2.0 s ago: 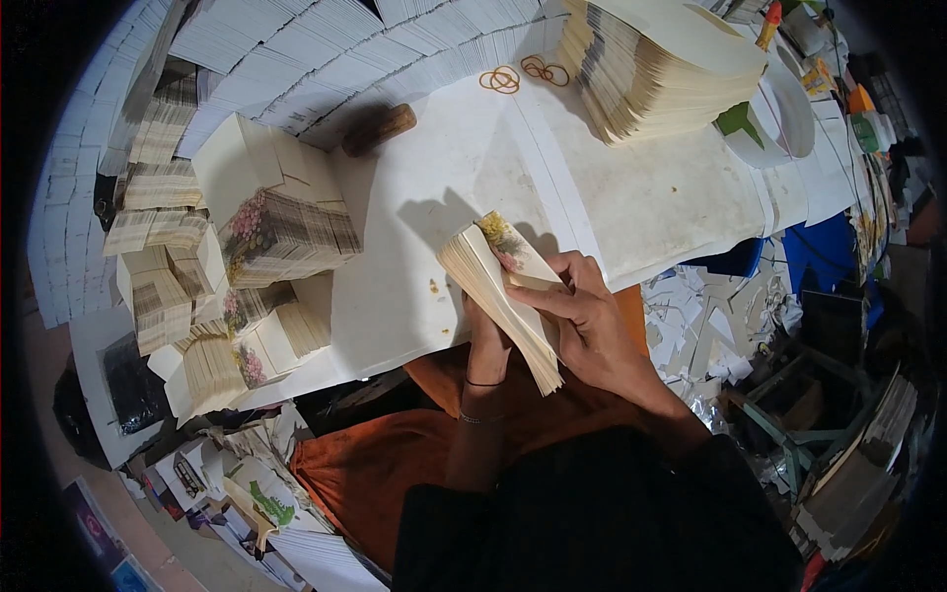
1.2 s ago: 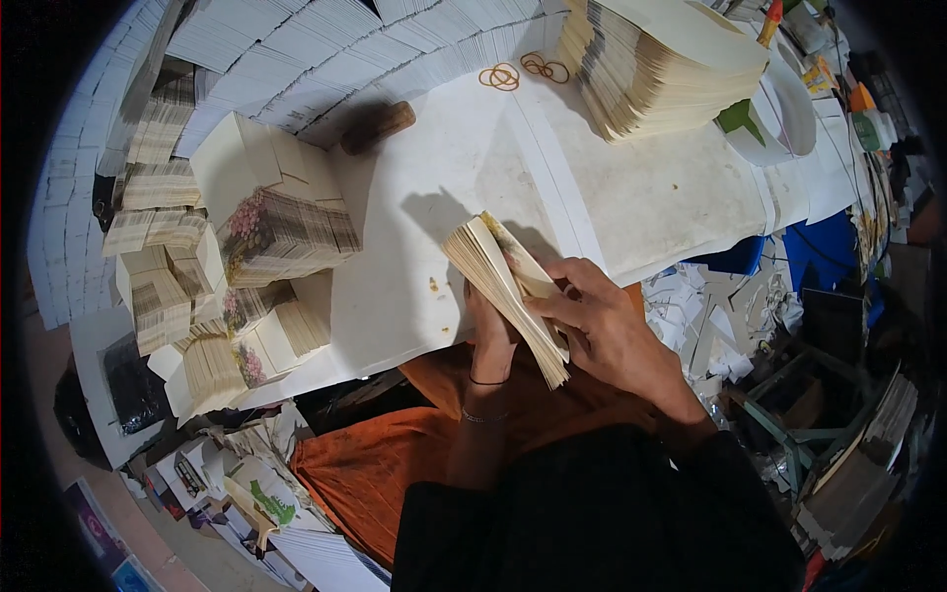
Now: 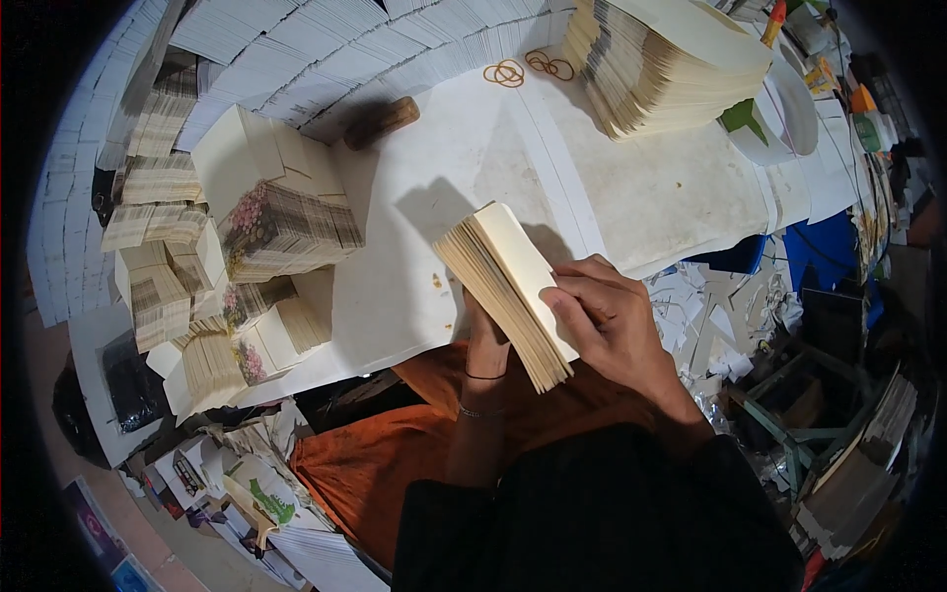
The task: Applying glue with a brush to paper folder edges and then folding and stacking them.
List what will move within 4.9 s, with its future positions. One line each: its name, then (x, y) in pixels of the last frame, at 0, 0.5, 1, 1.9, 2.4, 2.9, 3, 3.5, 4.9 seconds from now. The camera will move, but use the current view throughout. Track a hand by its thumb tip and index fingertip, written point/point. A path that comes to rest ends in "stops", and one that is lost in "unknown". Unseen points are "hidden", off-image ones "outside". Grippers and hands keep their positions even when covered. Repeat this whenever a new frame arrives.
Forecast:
bundle of cream floral paper folders: (511, 289) (507, 279) (518, 282) (513, 279) (517, 280) (515, 283) (518, 279) (521, 272) (518, 281)
right hand: (558, 297)/(546, 281) (554, 313)/(523, 273) (566, 302)/(546, 276) (553, 304)/(529, 268) (568, 308)/(551, 280) (561, 300)/(548, 286) (563, 295)/(551, 281) (566, 318)/(540, 278) (557, 305)/(543, 296)

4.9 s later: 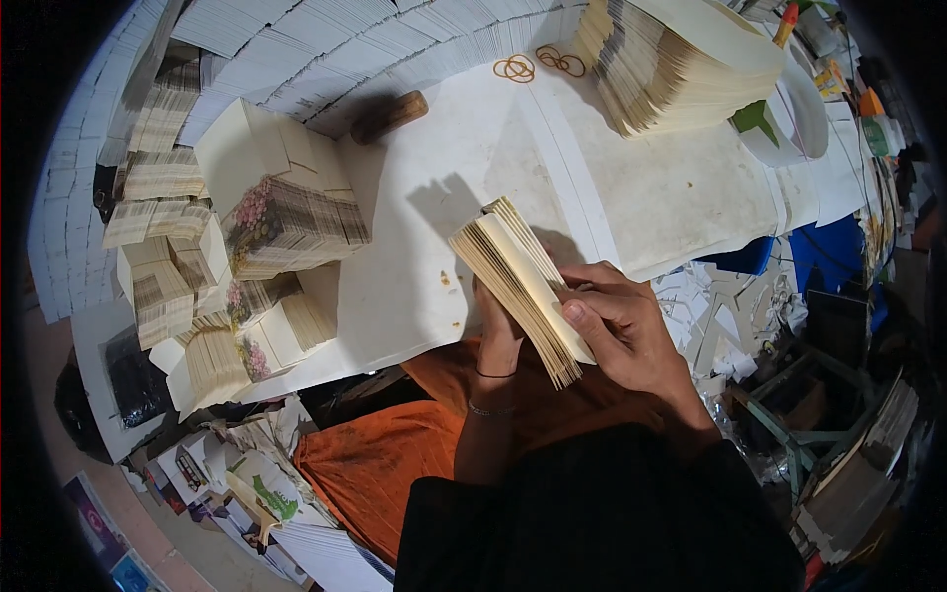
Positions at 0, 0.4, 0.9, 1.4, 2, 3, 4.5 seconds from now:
left hand: (494, 261)/(508, 238) (480, 255)/(517, 239) (490, 256)/(508, 243) (496, 250)/(506, 239) (516, 267)/(511, 237) (495, 248)/(507, 236) (505, 255)/(514, 244)
right hand: (564, 307)/(549, 297) (564, 307)/(551, 307) (562, 301)/(548, 274) (568, 317)/(543, 279) (570, 304)/(551, 288) (569, 323)/(551, 282) (560, 316)/(542, 279)

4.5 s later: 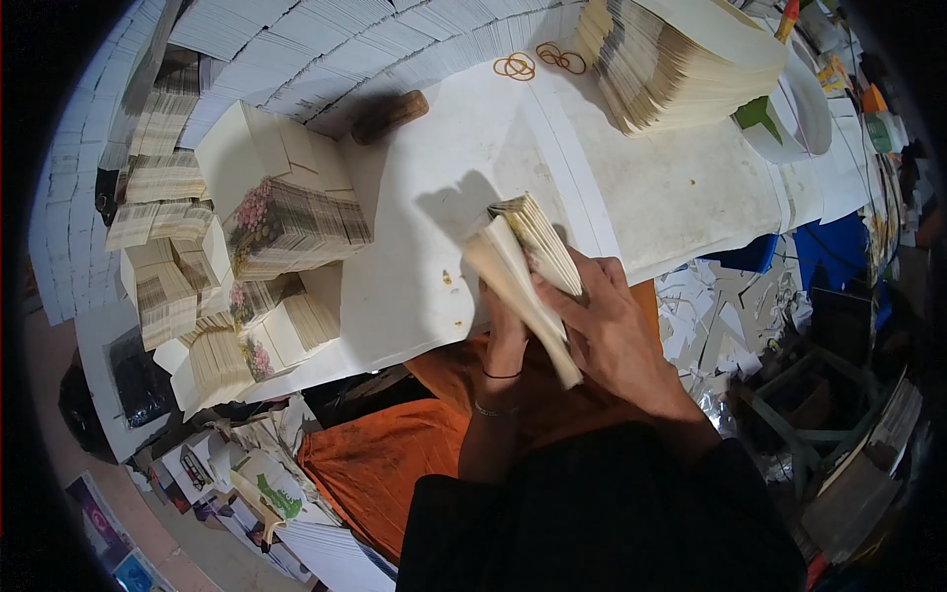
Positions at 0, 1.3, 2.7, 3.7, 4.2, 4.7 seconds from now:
left hand: (513, 252)/(522, 242) (503, 260)/(511, 239) (511, 258)/(519, 239) (514, 267)/(515, 239) (526, 270)/(522, 246) (527, 267)/(523, 249)
right hand: (567, 312)/(550, 275) (571, 309)/(553, 293) (565, 310)/(556, 300) (562, 309)/(555, 289) (569, 306)/(536, 275) (578, 305)/(552, 286)

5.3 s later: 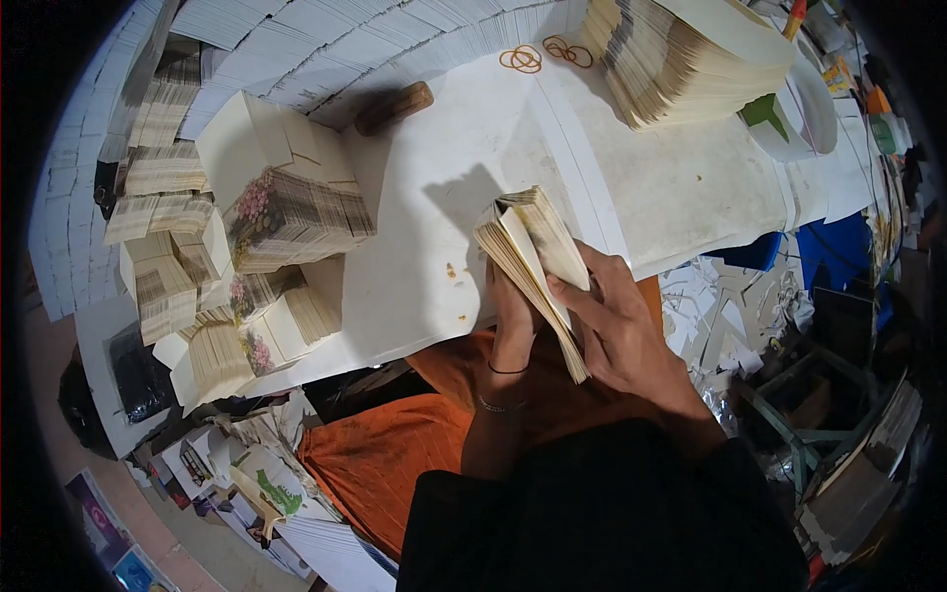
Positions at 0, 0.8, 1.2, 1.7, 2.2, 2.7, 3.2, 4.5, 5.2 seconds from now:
left hand: (532, 248)/(521, 233) (521, 262)/(525, 237) (503, 252)/(517, 238) (526, 256)/(525, 238) (525, 251)/(524, 239) (492, 239)/(515, 229) (505, 256)/(516, 234) (490, 233)/(520, 222) (513, 254)/(519, 240)

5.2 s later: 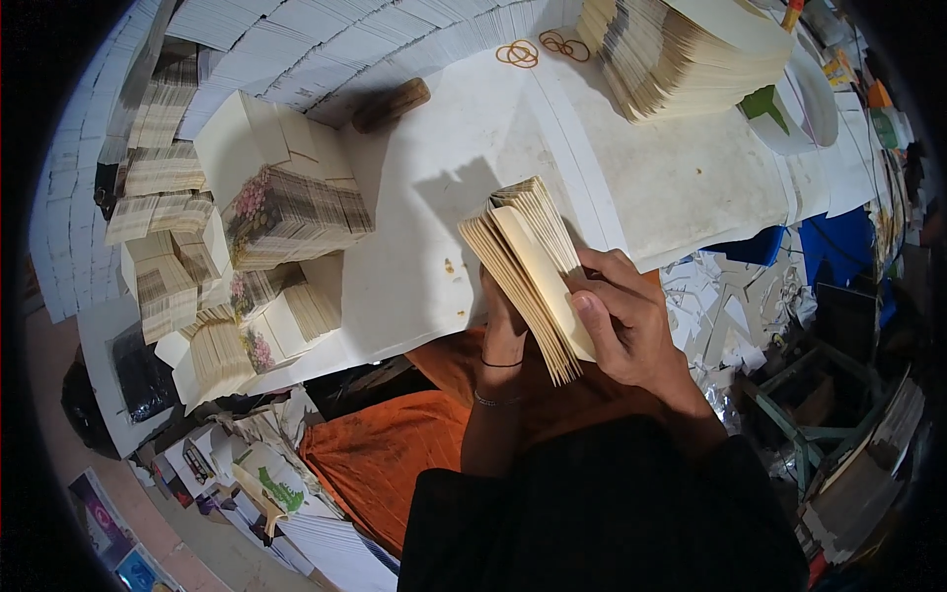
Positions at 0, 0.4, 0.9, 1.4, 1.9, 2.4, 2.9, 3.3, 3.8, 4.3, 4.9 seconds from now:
bundle of cream floral paper folders: (531, 268) (551, 253) (539, 258) (536, 263) (535, 261) (538, 258) (550, 253) (550, 253) (532, 268) stops
left hand: (512, 249)/(519, 235) (531, 244)/(506, 222) (522, 242)/(516, 230) (507, 244)/(520, 234) (530, 250)/(524, 232) (533, 244)/(518, 220) (522, 233)/(534, 226) (496, 222)/(536, 217) (517, 254)/(513, 237) (512, 264)/(509, 246) (510, 264)/(507, 247)
right hand: (578, 297)/(563, 276) (583, 302)/(559, 267) (568, 315)/(560, 271) (581, 306)/(565, 284) (574, 299)/(562, 273) (570, 303)/(565, 275) (571, 280)/(546, 257) (584, 303)/(566, 264) (567, 314)/(562, 276) (563, 326)/(557, 279) (573, 301)/(540, 260)

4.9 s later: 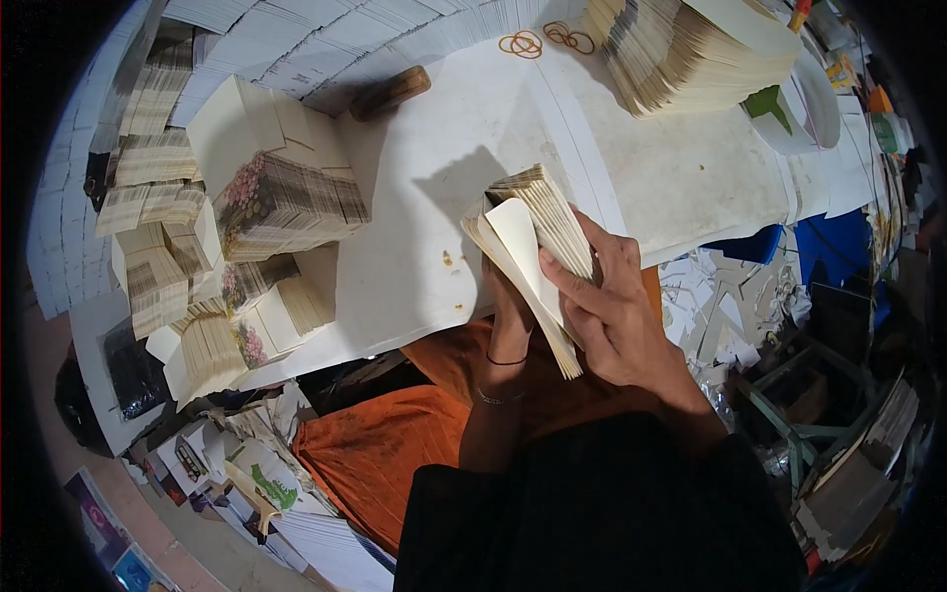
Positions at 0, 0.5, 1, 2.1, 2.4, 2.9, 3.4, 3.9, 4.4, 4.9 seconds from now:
left hand: (508, 257)/(505, 240) (523, 237)/(518, 220) unknown
right hand: (575, 295)/(543, 253) (583, 295)/(546, 263) (587, 297)/(562, 271) (578, 298)/(562, 264) (581, 290)/(551, 263) (579, 308)/(553, 261) (583, 307)/(564, 280) (589, 288)/(558, 262) (581, 294)/(544, 274) (582, 291)/(568, 263)

